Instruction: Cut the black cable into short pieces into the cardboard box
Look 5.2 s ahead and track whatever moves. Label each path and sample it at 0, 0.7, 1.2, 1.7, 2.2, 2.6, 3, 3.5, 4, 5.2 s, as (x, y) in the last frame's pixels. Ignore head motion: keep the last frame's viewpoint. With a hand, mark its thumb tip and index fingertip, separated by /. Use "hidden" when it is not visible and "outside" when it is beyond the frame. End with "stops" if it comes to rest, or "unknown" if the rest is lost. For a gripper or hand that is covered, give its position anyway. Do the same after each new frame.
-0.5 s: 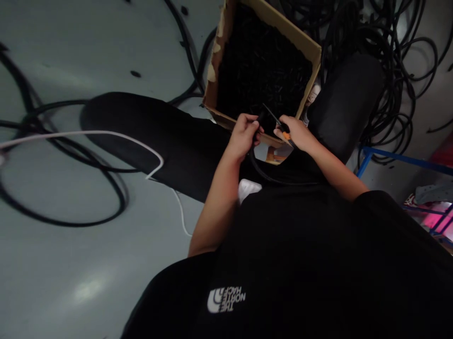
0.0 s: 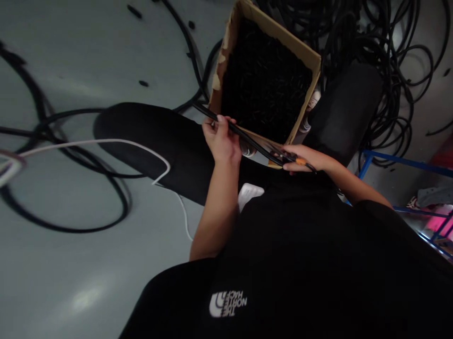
orange-handled scissors: (294, 159) (290, 130) (283, 131) (286, 133) (282, 134) (282, 135) (281, 136) (285, 137) (282, 133) (283, 126)
long black cable: (245, 137) (252, 149) (251, 153) (251, 153) (256, 151) (254, 155) (251, 154) (247, 155) (256, 151) (253, 156)
left hand: (214, 98)/(219, 108) (265, 122)/(259, 126) (270, 125)/(260, 125) (258, 121)/(258, 127) (271, 126)/(259, 126) (270, 128)/(260, 128) (268, 125)/(260, 127) (262, 124)/(254, 131) (265, 120)/(256, 124) (269, 114)/(261, 120)
right hand: (279, 168)/(276, 161) (280, 135)/(280, 127) (278, 133)/(280, 135) (282, 135)/(284, 137) (272, 137)/(276, 138) (273, 137)/(275, 132) (275, 137)/(276, 132) (279, 138)/(278, 135) (270, 137)/(275, 134) (271, 129)/(275, 129)

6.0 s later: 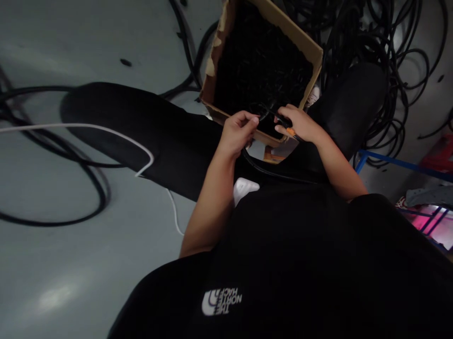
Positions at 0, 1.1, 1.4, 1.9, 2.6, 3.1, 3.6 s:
orange-handled scissors: (285, 124) (286, 123) (289, 129) (286, 124) (289, 116) (284, 123) (277, 137)
long black cable: (246, 149) (244, 149) (244, 151) (246, 149) (247, 150) (264, 142) (255, 134)
left hand: (265, 115)/(254, 122) (263, 108)/(252, 123) (268, 116)/(252, 127) (261, 108)/(248, 123) (262, 108)/(251, 118) (274, 115)/(259, 122) (250, 101)/(236, 115)
right hand: (274, 129)/(274, 124) (271, 129)/(276, 124) (273, 134)/(275, 127) (269, 129)/(279, 127) (273, 119)/(281, 120) (266, 129)/(274, 125) (261, 148)/(268, 143)

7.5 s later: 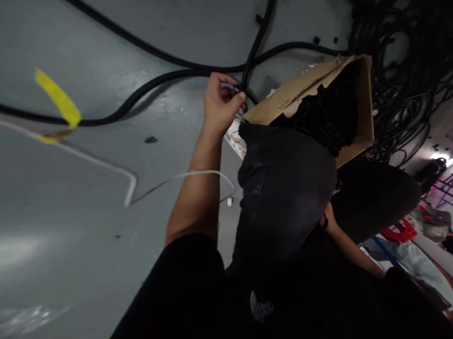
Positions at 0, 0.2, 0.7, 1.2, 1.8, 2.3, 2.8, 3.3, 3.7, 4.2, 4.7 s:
orange-handled scissors: hidden (319, 212) (320, 214) (313, 219) (351, 219) (322, 180) (319, 171) (318, 167) (314, 169) (311, 169) (314, 167)
long black cable: hidden hidden (317, 188) (308, 197) (298, 192) (310, 164) (285, 180) (284, 178) (283, 179) (279, 176) (285, 174)
short black cable piece: (234, 91) (293, 123) hidden hidden hidden hidden hidden hidden hidden hidden hidden
left hand: (250, 91)/(236, 84) (286, 117)/(286, 110) (219, 153)/(208, 149) (274, 270)/(264, 248) (342, 169)/(316, 153) (321, 169)/(311, 160) (314, 160)/(308, 158) (319, 156)/(306, 152) (319, 160)/(301, 155) (314, 157)/(299, 154) (319, 153)/(307, 150)
right hand: (312, 209)/(309, 199) (308, 206)/(305, 198) (309, 211)/(306, 202) (301, 221)/(302, 205) (346, 221)/(343, 201) (311, 179)/(315, 179) (310, 166)/(314, 172) (309, 165)/(312, 169) (307, 171)/(310, 169) (305, 167)/(310, 174) (305, 167)/(309, 169)

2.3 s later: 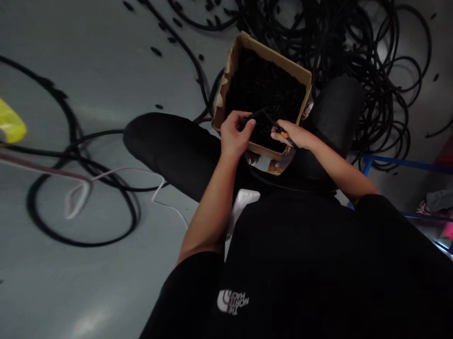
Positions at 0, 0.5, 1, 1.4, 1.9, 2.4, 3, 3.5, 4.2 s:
orange-handled scissors: (282, 131) (273, 125) (278, 126) (273, 129) (272, 132) (274, 129) (272, 130) (272, 131) (275, 132)
long black cable: (248, 121) (253, 151) (252, 149) (249, 150) (251, 152) (253, 147) (251, 152) (252, 155) (251, 156)
left hand: (258, 119)/(251, 119) (262, 120)/(258, 123) (259, 113)/(259, 121) (261, 116)/(253, 124) (265, 120)/(256, 127) (259, 111)/(259, 120) (264, 124)/(256, 125) (260, 130)/(255, 130) (266, 126)/(261, 126)
right hand: (270, 137)/(273, 134) (260, 126)/(269, 130) (271, 130)/(273, 130) (269, 134)/(268, 131) (269, 134)/(272, 134) (268, 133)/(269, 132) (268, 134)/(270, 134) (271, 138)/(271, 137) (273, 136)/(275, 135)

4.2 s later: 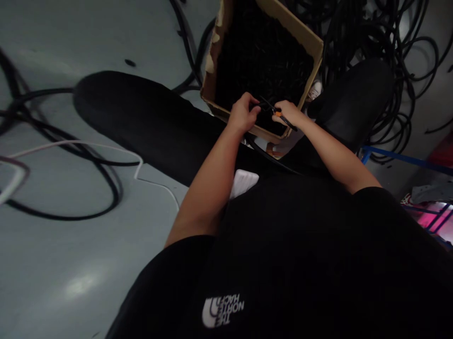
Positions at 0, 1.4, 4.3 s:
orange-handled scissors: (277, 112) (274, 115) (278, 97)
left hand: (266, 104)/(261, 104) (261, 111)/(256, 107) (265, 92)/(252, 95)
right hand: (274, 117)/(277, 116) (271, 119)/(274, 120) (273, 105)/(274, 104)

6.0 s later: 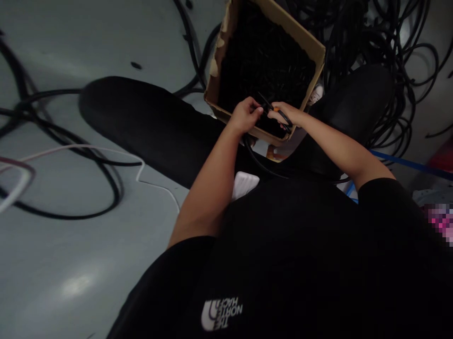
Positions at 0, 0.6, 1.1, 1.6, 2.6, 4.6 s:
orange-handled scissors: (275, 108) (278, 107) (279, 107) (274, 108) (281, 101) (282, 110)
long black cable: (246, 139) (249, 136) (249, 135) (249, 137) (258, 130) (247, 142)
left hand: (268, 107)/(255, 106) (266, 103)/(258, 102) (264, 106)/(256, 104) (270, 106)/(261, 105) (267, 107)/(263, 106) (263, 120)/(263, 112)
right hand: (266, 116)/(271, 115) (272, 115)/(273, 114) (273, 116)/(272, 112) (270, 115)/(270, 114) (275, 113)/(273, 109) (276, 120)/(278, 120)

